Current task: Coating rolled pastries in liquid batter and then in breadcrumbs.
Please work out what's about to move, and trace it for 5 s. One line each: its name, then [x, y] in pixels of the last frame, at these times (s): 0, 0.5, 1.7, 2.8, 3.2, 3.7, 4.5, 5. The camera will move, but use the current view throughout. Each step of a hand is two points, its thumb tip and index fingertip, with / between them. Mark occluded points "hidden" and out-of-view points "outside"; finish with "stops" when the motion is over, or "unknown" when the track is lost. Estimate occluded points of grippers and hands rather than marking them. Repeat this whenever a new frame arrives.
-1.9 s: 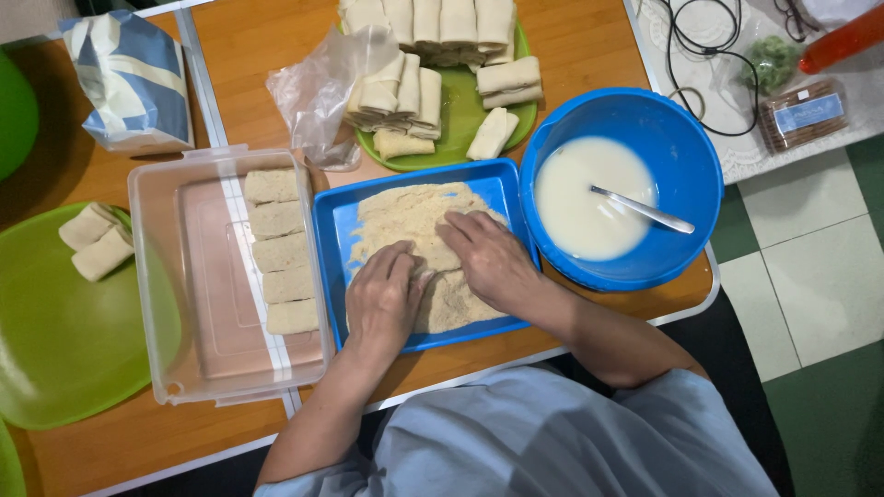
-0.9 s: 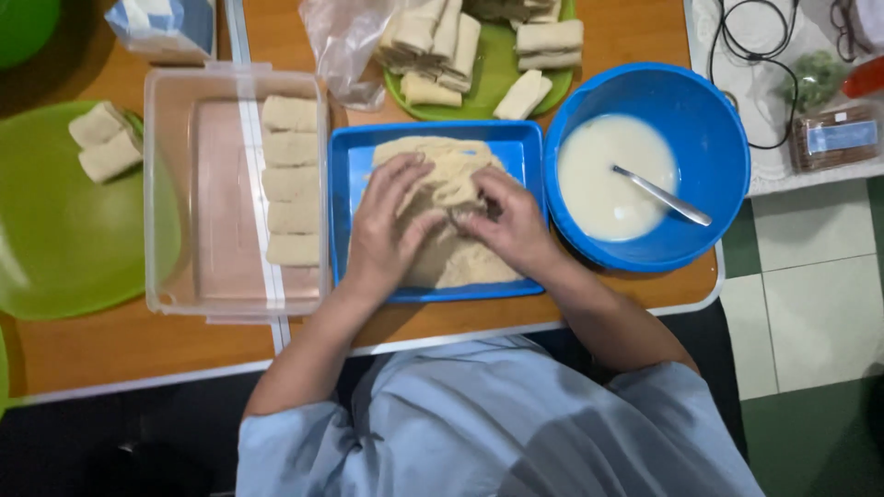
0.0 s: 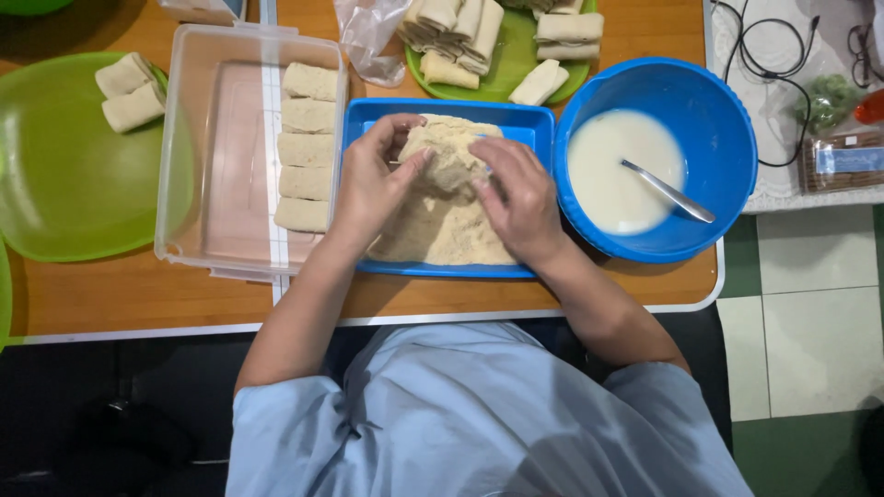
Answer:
crumb-coated rolled pastry: [447, 163] [462, 157] [452, 197] [286, 224] [293, 228] [301, 240] hidden hidden
pale rolled pastry: [539, 83] [539, 83] [539, 83] [539, 83] [539, 83] [539, 83] [539, 83] [560, 81]
left hand: [430, 154]/[421, 124] [440, 164]/[437, 134] [442, 192]/[438, 162] [284, 220]/[269, 199] [286, 228]/[264, 211] [292, 234]/[274, 234] [479, 84]/[483, 78] [542, 68]/[544, 67]
right hand: [478, 178]/[475, 155] [472, 181]/[467, 154] [485, 186]/[471, 166] [464, 202]/[459, 183] [464, 206]/[460, 190] [466, 210]/[464, 194] [464, 231]/[460, 211] [495, 238]/[483, 220]

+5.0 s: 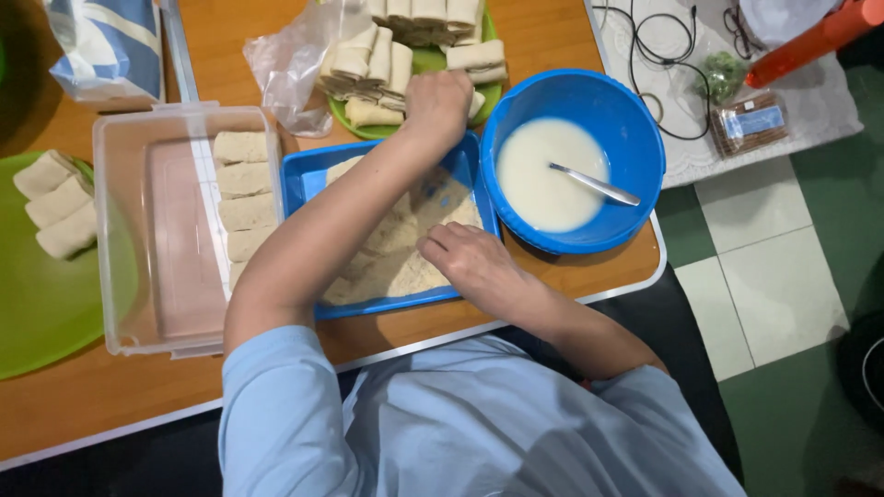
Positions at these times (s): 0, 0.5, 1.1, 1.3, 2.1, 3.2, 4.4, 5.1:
pale rolled pastry: [472, 104] [485, 99] [560, 98] [570, 145] [559, 144] [559, 134] [565, 123] [551, 133]
metal fork: [594, 184] [574, 167] [581, 176] [592, 171] [611, 192] [617, 167] [580, 199] [627, 193]
left hand: [454, 95]/[456, 94] [454, 95]/[460, 76] [558, 99]/[536, 73] [555, 127]/[559, 120] [545, 117]/[547, 119] [549, 105]/[548, 106] [551, 101]/[553, 96] [543, 103]/[546, 102]
right hand: [441, 263]/[425, 249] [571, 201]/[566, 181] [615, 190]/[602, 190] [626, 187]/[615, 179] [651, 192]/[645, 190] [657, 178]/[643, 168] [609, 197]/[596, 196] [661, 191]/[669, 216]

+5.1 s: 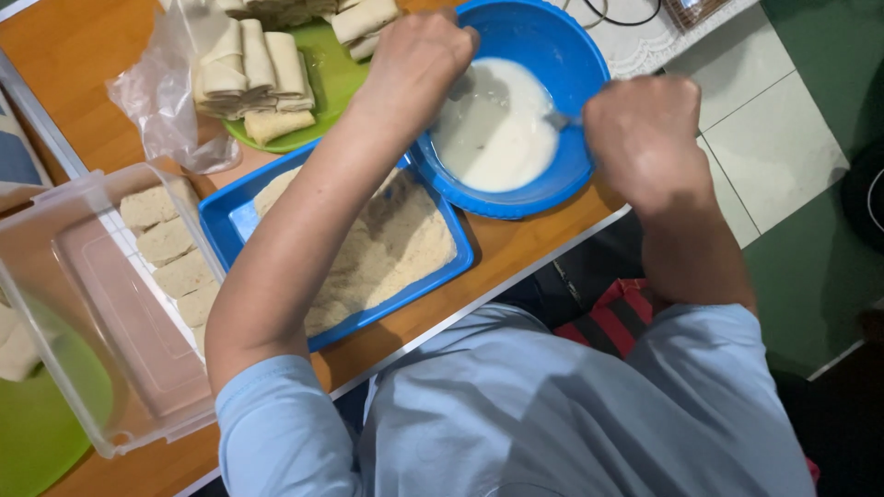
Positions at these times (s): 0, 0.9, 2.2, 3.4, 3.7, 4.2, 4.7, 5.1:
pale rolled pastry: [460, 87] [468, 89] [478, 107] [468, 123] [466, 142] [464, 135] [468, 129] [476, 120]
metal fork: [570, 121] [564, 130] [554, 97] [565, 128] [541, 144] [543, 120] [545, 113] [553, 106]
left hand: [448, 54]/[451, 51] [457, 59]/[464, 54] stops
right hand: [600, 112]/[615, 137] [607, 119]/[602, 116] [589, 88]/[576, 85] [593, 120]/[586, 121] [566, 137]/[559, 135] [577, 113]/[578, 119] [575, 113]/[573, 114] [586, 97]/[583, 106]

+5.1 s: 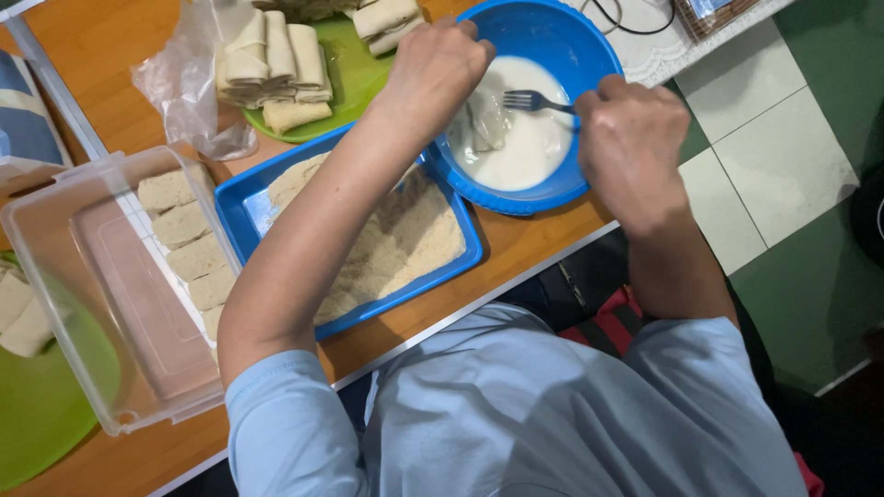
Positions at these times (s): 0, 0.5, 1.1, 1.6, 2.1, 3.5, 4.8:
pale rolled pastry: [485, 120] [472, 124] [471, 129] [473, 132] [473, 134] [478, 157] [500, 116]
metal fork: [564, 108] [540, 124] [541, 142] [553, 154] [549, 135] [556, 151] [540, 116]
left hand: [463, 66]/[471, 59] [466, 66]/[471, 61] [471, 80]/[470, 79] [463, 70]/[464, 67] [462, 64]/[463, 60] [461, 144]/[467, 131] [497, 109]/[494, 103]
right hand: [596, 100]/[593, 109] [555, 125]/[553, 122] [570, 151]/[567, 146] [571, 154]/[567, 147] [564, 135]/[559, 128] [574, 151]/[570, 146] [564, 123]/[562, 114]

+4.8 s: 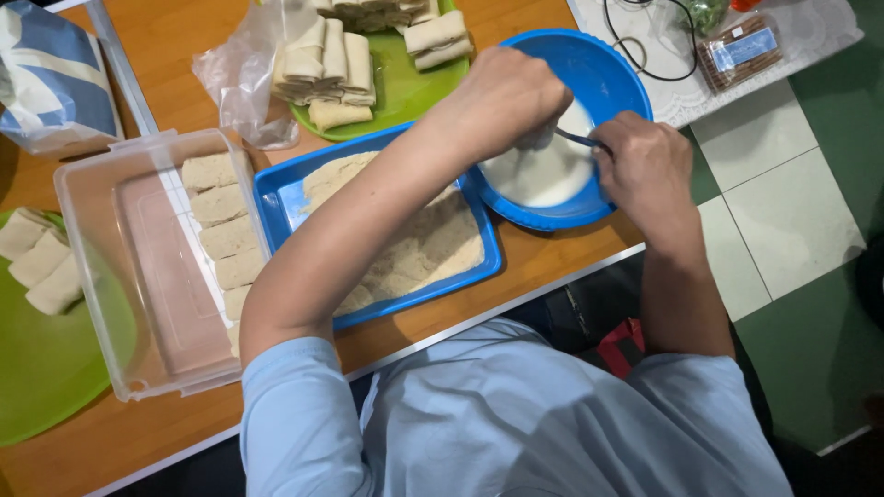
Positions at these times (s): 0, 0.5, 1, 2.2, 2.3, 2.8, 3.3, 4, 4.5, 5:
pale rolled pastry: [536, 137] [548, 134] [541, 141] [445, 126] [401, 157] [364, 221] [355, 217] [364, 216] [367, 219] [371, 215]
metal fork: [581, 139] [575, 141] [570, 142] [537, 158] [529, 169] stops
left hand: [533, 130]/[532, 124] [548, 113]/[544, 108] [545, 117]/[540, 114] [436, 118]/[428, 100] [389, 148]/[378, 132] [354, 219]/[344, 205] [376, 254]/[305, 201] [342, 244]/[306, 197] [376, 259]/[341, 208] [354, 266]/[322, 220]
right hand: [595, 150]/[595, 141] [587, 147]/[587, 143] [584, 152]/[583, 145] [574, 156]/[566, 144] [520, 188]/[504, 178] [430, 228]/[417, 225] [350, 189]/[342, 156] [351, 203]/[336, 194] [394, 246]/[364, 206] [437, 227]/[424, 210]

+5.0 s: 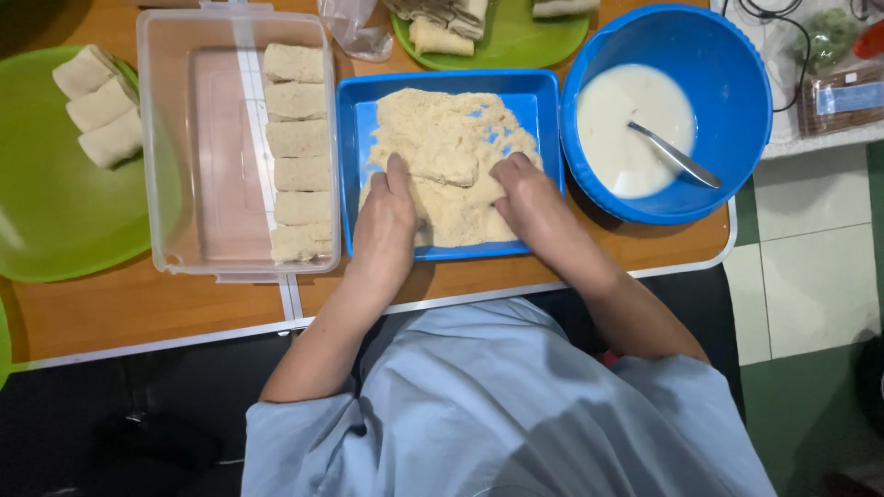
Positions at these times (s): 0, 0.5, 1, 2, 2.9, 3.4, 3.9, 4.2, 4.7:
pale rolled pastry: [442, 167] [418, 171] [415, 169] [439, 159] [435, 161] [436, 156] [433, 171] stops
left hand: [408, 214]/[392, 157] [397, 165]/[396, 114] [399, 177]/[385, 108] [403, 189]/[407, 143] [420, 183]/[412, 172] [423, 179]/[409, 171] [420, 217]/[392, 150] [408, 199]/[402, 169] [411, 195]/[406, 149]
right hand: [502, 199]/[497, 177] [440, 212]/[414, 156] [428, 220]/[407, 151] [461, 183]/[449, 130] [468, 220]/[454, 209] [465, 174]/[455, 128] [467, 217]/[456, 194] [462, 191]/[450, 173] [453, 199]/[437, 143]

